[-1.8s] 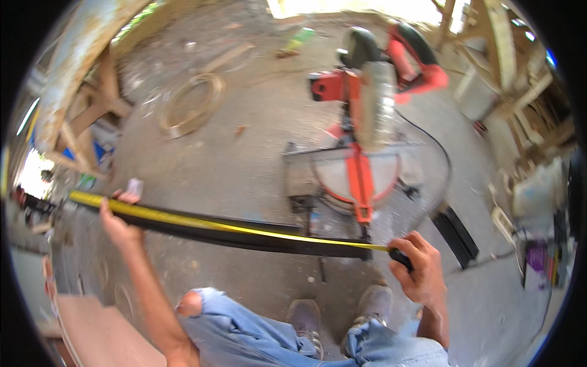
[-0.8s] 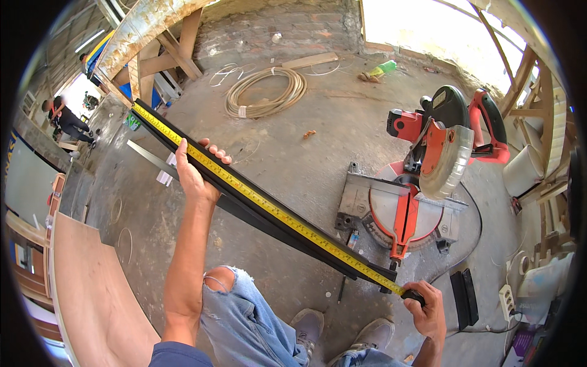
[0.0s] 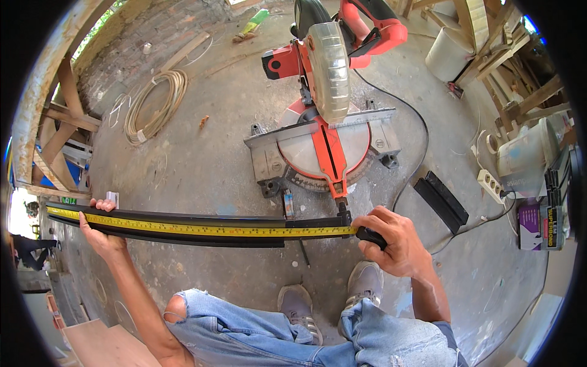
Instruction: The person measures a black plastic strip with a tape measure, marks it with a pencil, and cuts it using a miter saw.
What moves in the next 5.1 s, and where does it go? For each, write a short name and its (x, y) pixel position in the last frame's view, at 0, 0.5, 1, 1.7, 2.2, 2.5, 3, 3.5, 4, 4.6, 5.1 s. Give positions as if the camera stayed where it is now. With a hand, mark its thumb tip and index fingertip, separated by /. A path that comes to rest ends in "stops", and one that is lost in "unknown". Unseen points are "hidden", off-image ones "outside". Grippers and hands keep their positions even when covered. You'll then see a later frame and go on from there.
yellow and black tape measure: (371, 237) (370, 238) (354, 237) (381, 207) (396, 266) stops
shorter black plastic strip: (188, 225) (189, 226) (186, 228) (200, 138) (215, 46) hidden hidden (569, 222) (560, 207) (562, 207) (559, 244)
left hand: (82, 209)/(93, 202) (81, 210)/(92, 203) (71, 216)/(86, 198) (173, 225)/(174, 218) (180, 222)/(208, 192) outside/(352, 56) unknown
right hand: (364, 247)/(357, 224) (362, 248)/(356, 225) (343, 250)/(337, 226) (362, 216)/(359, 187) (381, 266)/(399, 252) (382, 249)/(409, 225) (455, 243)/(478, 240) (552, 227)/(550, 236) (553, 205)/(553, 215) (557, 212)/(551, 213) (548, 249)/(543, 253)

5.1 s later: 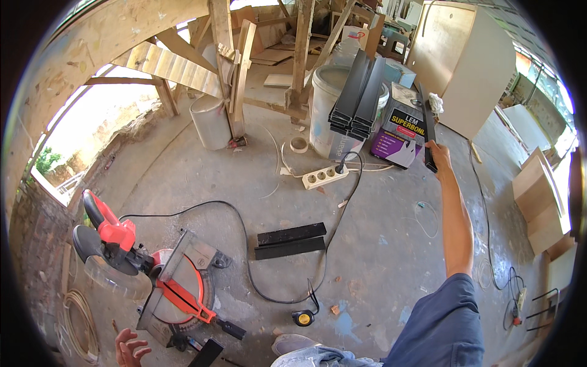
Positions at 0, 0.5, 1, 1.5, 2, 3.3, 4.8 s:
shorter black plastic strip: (428, 124) (402, 110) (398, 103) (383, 115) stops
long black plastic strip: (205, 355) (205, 355) (205, 355) outside outside outside (167, 326)
left hand: (121, 344)/(129, 330) (121, 348)/(128, 335) (122, 346)/(131, 336) (224, 331)/(217, 331) (244, 339)/(240, 334) outside outside
right hand: (425, 141)/(424, 149) (400, 126)/(400, 133) (396, 117)/(396, 124) (216, 366)/(198, 361) (170, 349)/(163, 342) (222, 333)/(208, 332) (211, 252)/(205, 226)

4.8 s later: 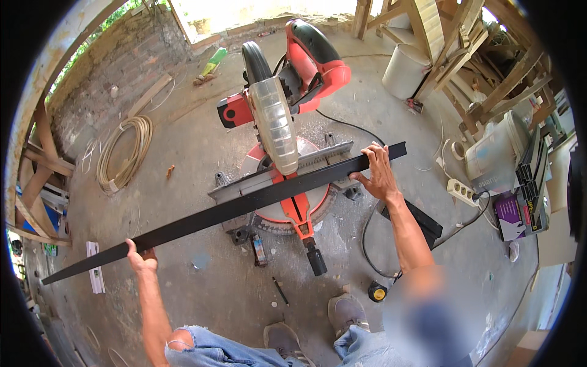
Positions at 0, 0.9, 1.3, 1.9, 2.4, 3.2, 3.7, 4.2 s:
yellow and black tape measure: (378, 293) (378, 293) (378, 293) (378, 293) (368, 283) (227, 255) (264, 240) (177, 234)
long black plastic strip: (234, 208) (249, 194) stops
dark pencil: (281, 291) (281, 291) (281, 291) (281, 291) (281, 291) (276, 284) (290, 248) (432, 178)
left hand: (124, 238)/(133, 237) (168, 228)/(171, 226) (171, 227)/(175, 226) (189, 236)/(193, 241) (290, 271)/(286, 258) (241, 254)/(233, 243) (275, 253)/(265, 225) (193, 238)/(190, 236)
right hand: (350, 176)/(363, 150) (365, 160)/(378, 137) (367, 160)/(380, 136) (377, 249)/(388, 233) (358, 298)/(373, 279) (276, 293)/(283, 283) (275, 240)/(278, 234) (424, 165)/(423, 171)

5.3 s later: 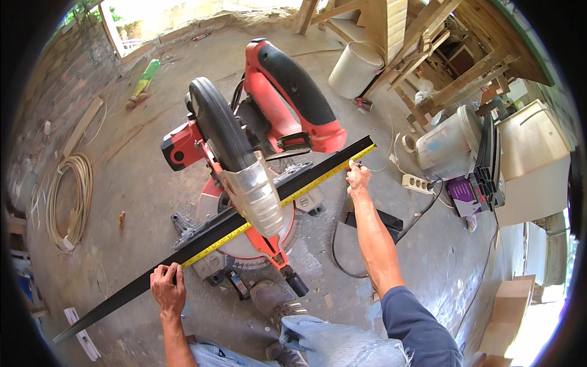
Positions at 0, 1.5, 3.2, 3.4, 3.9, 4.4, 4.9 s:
dark pencil: (359, 168) (221, 244) (221, 245) (221, 245) (221, 245) (222, 245) (290, 247)
right hand: (349, 158)/(350, 165) (207, 249)/(208, 249) (208, 250)/(209, 249) (208, 250)/(209, 250) (208, 249)/(208, 248) (209, 249)/(209, 250) (291, 229)/(280, 234)

